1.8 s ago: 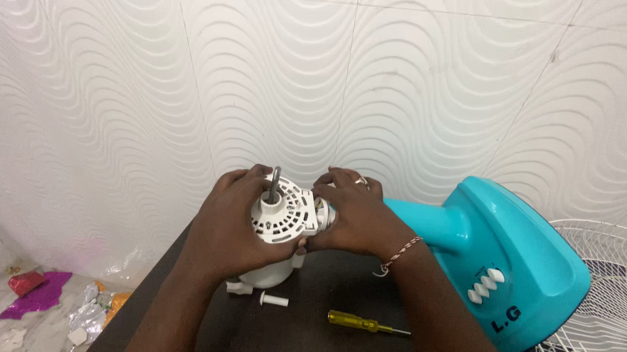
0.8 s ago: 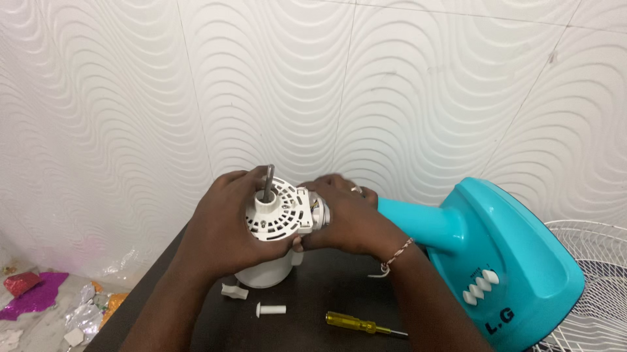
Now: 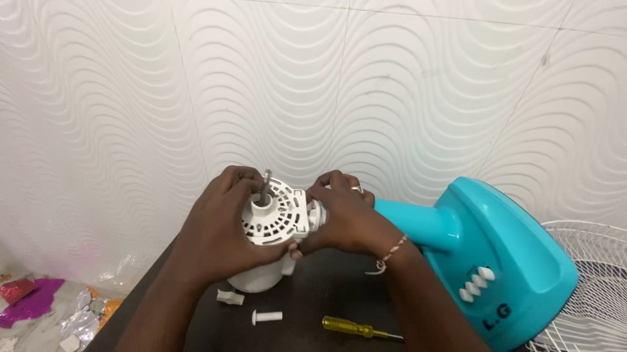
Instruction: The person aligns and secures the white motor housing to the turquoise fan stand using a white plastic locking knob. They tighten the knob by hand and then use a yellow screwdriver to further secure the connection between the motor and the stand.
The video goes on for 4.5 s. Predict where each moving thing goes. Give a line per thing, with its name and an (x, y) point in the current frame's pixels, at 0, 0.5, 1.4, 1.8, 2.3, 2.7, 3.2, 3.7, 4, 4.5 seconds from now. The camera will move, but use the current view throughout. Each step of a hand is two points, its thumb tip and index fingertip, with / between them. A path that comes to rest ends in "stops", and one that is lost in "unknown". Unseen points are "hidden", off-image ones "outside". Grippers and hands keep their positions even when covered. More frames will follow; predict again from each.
white fan motor housing: (266, 233) (264, 233) (261, 233) (259, 233) (252, 235) (257, 237) (256, 236) stops
turquoise fan stand: (477, 250) (473, 250) (476, 250) (480, 253) (471, 247) (479, 251) (470, 245) (472, 252) (467, 249) (463, 251)
left hand: (291, 246)/(264, 182) (289, 251)/(265, 193) (261, 256)/(249, 184) (264, 248)/(246, 183) (257, 261)/(248, 183) (269, 261)/(239, 170) (243, 213)/(244, 178) (233, 215)/(245, 177) stops
right hand: (300, 261)/(308, 204) (295, 259)/(301, 205) (300, 256)/(307, 201) (303, 254)/(305, 193) (248, 163)/(240, 179) (258, 159)/(247, 177) (269, 164)/(255, 172) (271, 244)/(296, 183) (281, 194)/(293, 193) (273, 194)/(305, 211)

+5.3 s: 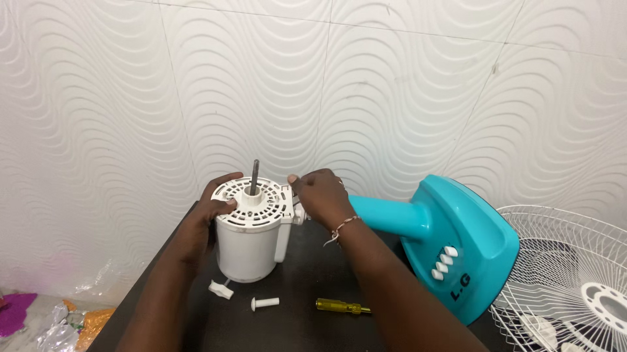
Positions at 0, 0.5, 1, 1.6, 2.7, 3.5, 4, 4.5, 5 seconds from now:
turquoise fan stand: (435, 233) (439, 238) (437, 241) (438, 249) (439, 254) (440, 248) (439, 247) (442, 251) (443, 253)
left hand: (235, 205)/(239, 178) (232, 206)/(242, 176) (228, 201)/(239, 175) (225, 201)/(239, 173) (219, 193)/(239, 177) (217, 188)/(237, 176) (226, 176)/(238, 178) (237, 184)/(237, 181) (238, 193)/(228, 182)
right hand: (289, 180)/(298, 201) (291, 184)/(293, 195) (290, 192)/(292, 193) (290, 195)/(291, 197) (282, 193)/(278, 192) (238, 214)/(267, 193) (241, 219)/(261, 215) (228, 229)/(264, 207) (267, 233)/(296, 190)

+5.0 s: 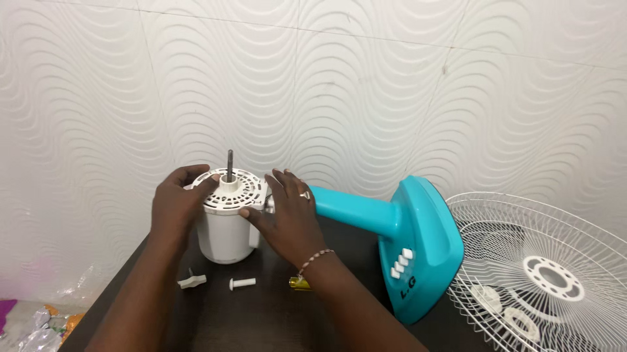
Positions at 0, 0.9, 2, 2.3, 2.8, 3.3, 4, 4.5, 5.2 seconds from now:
white fan motor housing: (228, 214) (229, 218) (239, 211) (237, 211) (240, 214) (241, 212) (236, 209) (244, 212) (234, 213)
left hand: (215, 180)/(206, 171) (209, 185)/(183, 174) (277, 205)/(273, 180) (276, 224)/(271, 181) (266, 215)/(266, 187) (274, 212)/(268, 188) (268, 213)/(265, 185) (264, 219)/(267, 187) (202, 261)/(185, 246)
right hand: (242, 214)/(270, 176) (295, 299)/(304, 269) (365, 220)/(358, 225) (371, 216)/(365, 223) (352, 199)/(345, 205) (351, 199)/(344, 205) (359, 203)/(345, 207) (355, 206)/(342, 214) (338, 216)/(321, 219)

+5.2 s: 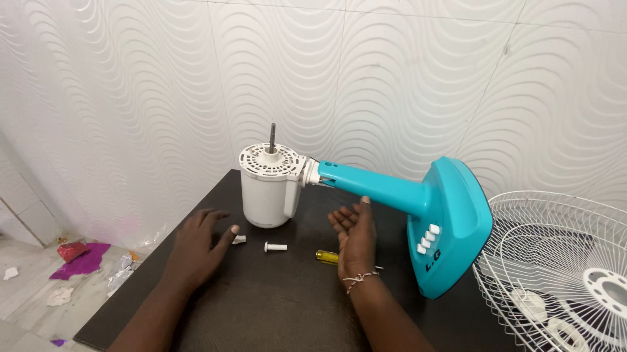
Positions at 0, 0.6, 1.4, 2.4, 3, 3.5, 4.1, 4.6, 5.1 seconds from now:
turquoise fan stand: (429, 206) (429, 206) (429, 206) (423, 199) (419, 200) stops
white plastic locking knob: (239, 239) (249, 223) (355, 193) (367, 165) (337, 149) (326, 153) stops
left hand: (237, 227)/(225, 214) (251, 228)/(249, 222) (318, 181)/(331, 195) (325, 170)/(324, 173) (323, 171)/(324, 172) (319, 169)/(326, 173) (320, 169)/(319, 171) stops
right hand: (366, 200)/(352, 204) (293, 227)/(300, 210) (346, 194)/(354, 175) (360, 169)/(361, 158) (337, 153)/(331, 142) (334, 165)/(321, 145) (320, 157)/(329, 145) (329, 151)/(338, 156) (334, 170)/(328, 142)

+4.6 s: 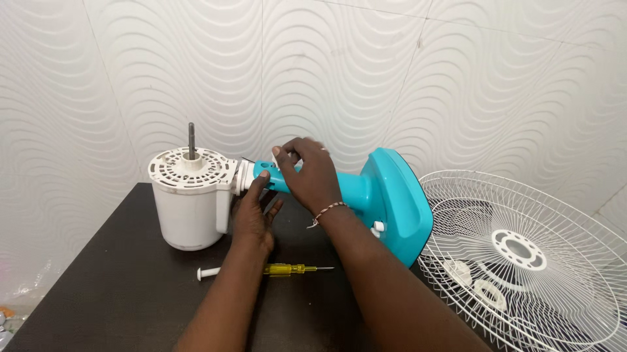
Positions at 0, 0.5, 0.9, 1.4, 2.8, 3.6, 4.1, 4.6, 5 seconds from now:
left hand: (266, 174)/(263, 174) (266, 172)/(262, 174) (265, 173)/(266, 176) (265, 172)/(263, 173) (255, 171)/(257, 170) stops
right hand: (274, 153)/(284, 158) (282, 173)/(273, 144) (264, 162)/(278, 155) (263, 161)/(263, 149) (273, 171)/(270, 153) (283, 159)/(278, 152) (272, 160)/(273, 143) (269, 160)/(272, 154) (281, 158)/(261, 146)

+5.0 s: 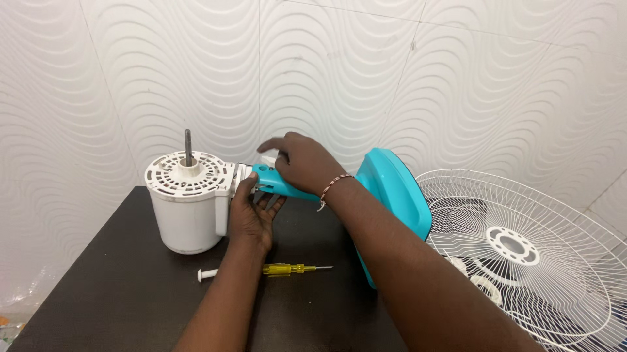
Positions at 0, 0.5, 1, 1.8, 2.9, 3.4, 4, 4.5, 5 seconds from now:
right hand: (281, 160)/(261, 149) (270, 163)/(285, 164) (266, 157)/(287, 172) (268, 168)/(266, 152) (274, 150)/(286, 161) (294, 165)/(265, 158) (274, 168)/(292, 172) (295, 167)/(277, 160) (300, 160)/(288, 164)

